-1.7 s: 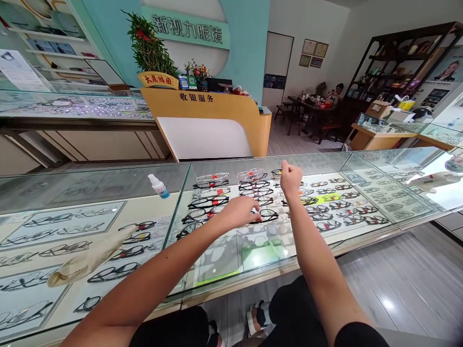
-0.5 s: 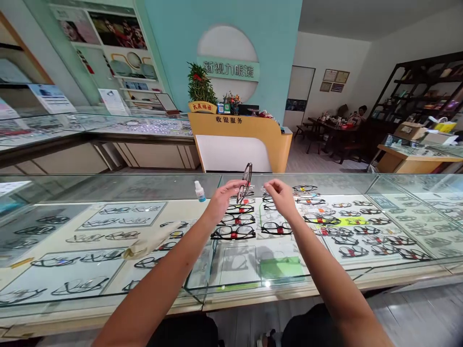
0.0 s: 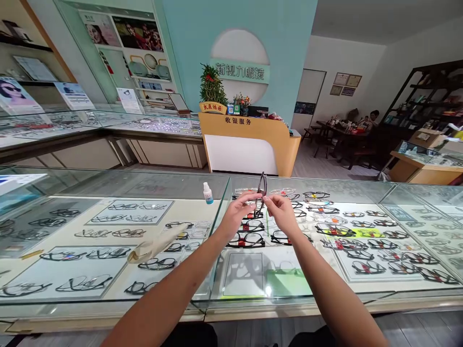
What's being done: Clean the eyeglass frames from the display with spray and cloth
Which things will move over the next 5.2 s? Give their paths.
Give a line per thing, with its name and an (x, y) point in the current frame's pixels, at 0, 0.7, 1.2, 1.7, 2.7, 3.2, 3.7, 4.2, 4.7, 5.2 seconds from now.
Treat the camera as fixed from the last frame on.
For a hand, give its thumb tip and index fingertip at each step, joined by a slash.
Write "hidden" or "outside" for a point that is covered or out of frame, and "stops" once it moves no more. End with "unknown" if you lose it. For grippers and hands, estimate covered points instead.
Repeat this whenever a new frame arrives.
dark brown eyeglasses: (261, 193) (257, 196) (256, 194) (259, 194) (258, 195) (266, 192) (273, 188) (259, 197) (252, 200) (265, 194)
small white and blue spray bottle: (208, 194) (208, 194) (208, 194) (208, 194) (208, 194) (207, 191) (216, 187) (230, 199) (238, 204) (248, 213)
left hand: (255, 205)/(262, 197) (255, 198)/(253, 199) (252, 197)/(250, 200) (256, 200)/(255, 202) (258, 202)/(256, 203) (216, 187)/(203, 179) (221, 180)/(221, 183) (222, 181)/(235, 206) (240, 191)/(241, 212) (253, 202)/(246, 223)
right hand: (264, 197)/(263, 205) (262, 201)/(260, 206) (284, 189)/(281, 185) (266, 204)/(256, 199) (253, 210)/(253, 203) (261, 204)/(258, 199) (269, 199)/(265, 193) (259, 206)/(252, 206) (255, 211)/(246, 214) (267, 200)/(257, 198)

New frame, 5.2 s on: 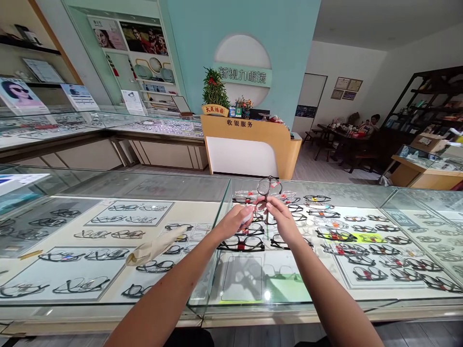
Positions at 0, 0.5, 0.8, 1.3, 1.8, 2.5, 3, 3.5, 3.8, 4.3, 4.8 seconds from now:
dark brown eyeglasses: (265, 198) (267, 197) (268, 197) (266, 197) (266, 201) (269, 199) (268, 202) (260, 207) (258, 208) stops
small white and blue spray bottle: (247, 216) (212, 200) (197, 193) stops
beige cleaning cloth: (150, 249) (150, 249) (150, 249) (150, 249) (166, 246) (221, 216) (252, 207) (249, 209) (248, 210) (246, 217) (246, 216)
right hand: (267, 203)/(257, 201) (268, 202)/(260, 199) (269, 202)/(260, 200) (269, 204)/(259, 201) (268, 207)/(259, 202) (271, 205)/(261, 202) (266, 206)/(257, 213) (258, 211)/(252, 219) (257, 214)/(250, 222) (254, 217)/(249, 225) (254, 217)/(248, 226)

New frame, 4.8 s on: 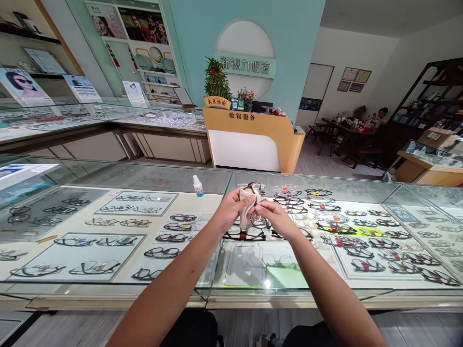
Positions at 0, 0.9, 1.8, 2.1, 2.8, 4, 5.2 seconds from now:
dark brown eyeglasses: (258, 199) (255, 200) (267, 190) (269, 188) (267, 191) stops
beige cleaning cloth: (247, 206) (246, 209) (250, 203) (256, 215) stops
left hand: (256, 198)/(252, 197) (248, 188)/(248, 198) (248, 186)/(252, 191) (260, 199)/(262, 207) (264, 197)/(263, 210) (264, 198)/(266, 200) (267, 202)/(267, 198)
right hand: (255, 207)/(249, 216) (255, 205)/(249, 214) (271, 193)/(260, 198) (272, 193)/(262, 195) (268, 194)/(258, 196) stops

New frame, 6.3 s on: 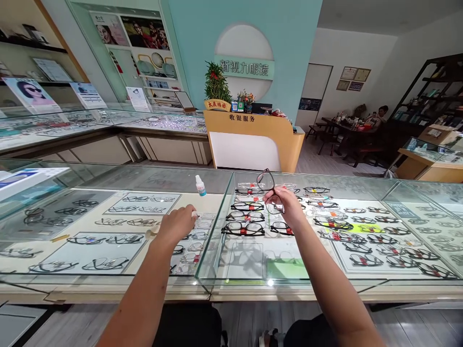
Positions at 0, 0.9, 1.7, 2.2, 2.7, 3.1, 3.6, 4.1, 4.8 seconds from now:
dark brown eyeglasses: (269, 190) (278, 168) (262, 139) (262, 141) (263, 141) (263, 142) (265, 141) (264, 142) (261, 144)
beige cleaning cloth: (153, 232) (160, 218) stops
left hand: (198, 217)/(194, 217) (267, 177)/(258, 149) (253, 152)/(233, 127) (255, 153)/(235, 126) (256, 153)/(236, 126) (257, 152)/(237, 127) (257, 151)/(241, 131) stops
right hand: (274, 189)/(266, 198) (284, 160)/(277, 174) (279, 154)/(294, 126) (277, 155)/(289, 130) (277, 155)/(289, 130) (276, 155)/(289, 132) (277, 153)/(290, 132) (275, 154)/(289, 135) (274, 155)/(283, 137)

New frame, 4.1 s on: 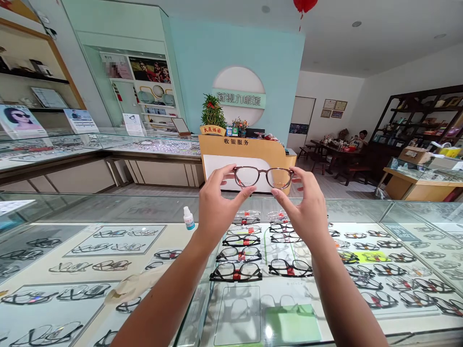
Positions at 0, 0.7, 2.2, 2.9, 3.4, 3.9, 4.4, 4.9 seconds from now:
dark brown eyeglasses: (263, 176) (259, 179) (261, 178) (265, 185) (266, 205) (266, 200) (243, 217) (238, 225)
left hand: (254, 186)/(237, 166) (254, 187)/(235, 168) (256, 188)/(237, 168) (256, 192)/(244, 171) (257, 210)/(260, 178) (182, 211)/(186, 220) (160, 282)/(158, 282) (231, 233)/(239, 231)
right hand: (275, 190)/(287, 169) (274, 190)/(281, 170) (273, 190)/(283, 168) (274, 191)/(281, 170) (269, 205)/(268, 212) (269, 198)/(266, 204) (247, 216)/(247, 219) (242, 234)/(239, 236)

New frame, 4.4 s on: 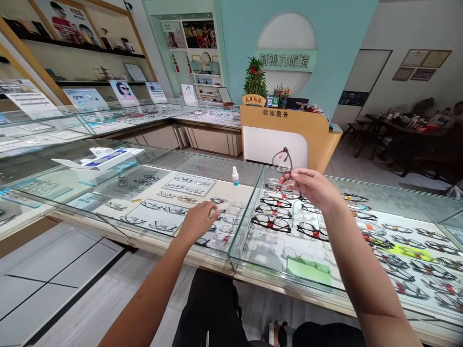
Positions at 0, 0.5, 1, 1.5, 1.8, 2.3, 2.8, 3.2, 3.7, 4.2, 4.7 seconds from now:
dark brown eyeglasses: (287, 174) (278, 182) (284, 184) (276, 186) (277, 187) (275, 191) (279, 188) (282, 186) (304, 177) (332, 206) (326, 219)
left hand: (219, 211)/(217, 211) (271, 189)/(276, 189) (278, 188)/(277, 186) (273, 184)/(276, 182) (267, 182)/(269, 177) (270, 184)/(270, 180) (276, 188)/(278, 183) (284, 194)/(285, 192) (304, 183)/(299, 183) (327, 205)/(324, 209) (320, 217)/(318, 221)
right hand: (291, 173)/(289, 177) (284, 186)/(280, 189) (290, 189)/(285, 188) (282, 191)/(280, 192) (283, 191)/(278, 193) (280, 196)/(276, 200) (284, 192)/(280, 195) (289, 189)/(284, 191) (300, 190)/(300, 187) (381, 195)/(379, 214) (367, 193)/(371, 212)

